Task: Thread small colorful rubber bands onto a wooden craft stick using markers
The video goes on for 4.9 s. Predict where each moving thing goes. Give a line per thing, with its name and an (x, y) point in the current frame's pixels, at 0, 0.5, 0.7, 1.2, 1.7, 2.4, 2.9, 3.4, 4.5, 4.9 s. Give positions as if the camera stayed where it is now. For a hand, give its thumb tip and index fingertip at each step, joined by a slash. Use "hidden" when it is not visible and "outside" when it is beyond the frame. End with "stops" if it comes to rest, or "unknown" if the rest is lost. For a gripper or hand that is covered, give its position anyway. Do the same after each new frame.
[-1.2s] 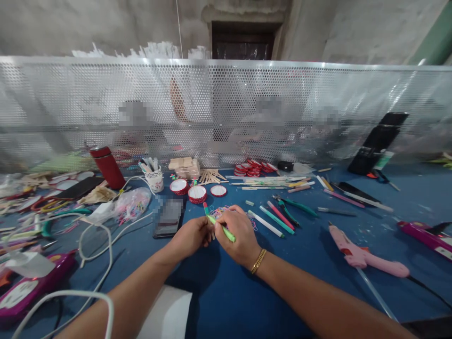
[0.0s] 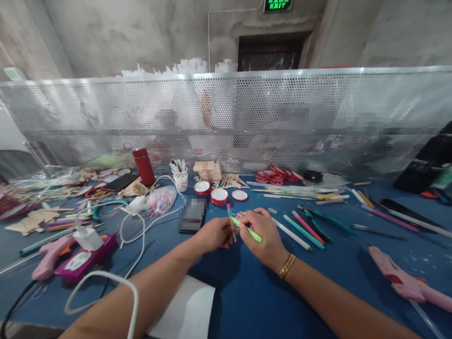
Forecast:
light green marker: (246, 229) (246, 227) (247, 228) (247, 228) (245, 227) (251, 225) (246, 227) (248, 229) (255, 221) (255, 223)
right hand: (243, 223)/(245, 230) (243, 223)/(244, 228) (243, 224)/(244, 228) (243, 224)/(245, 229) (242, 224)/(243, 229) (246, 221)/(248, 227) (244, 223)/(245, 228) (245, 226)/(243, 227) (250, 218)/(248, 215) (249, 220)/(247, 218)

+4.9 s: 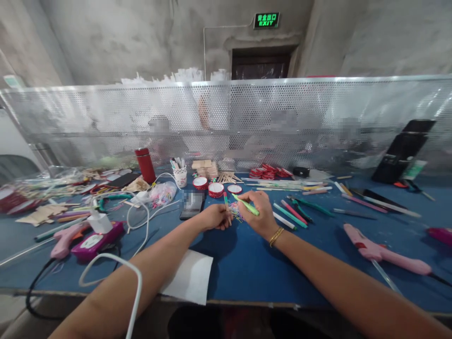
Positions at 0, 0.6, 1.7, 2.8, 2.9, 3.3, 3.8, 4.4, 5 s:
right hand: (241, 202)/(239, 202) (240, 203)/(238, 204) (234, 207)/(235, 211) (237, 205)/(238, 210) stops

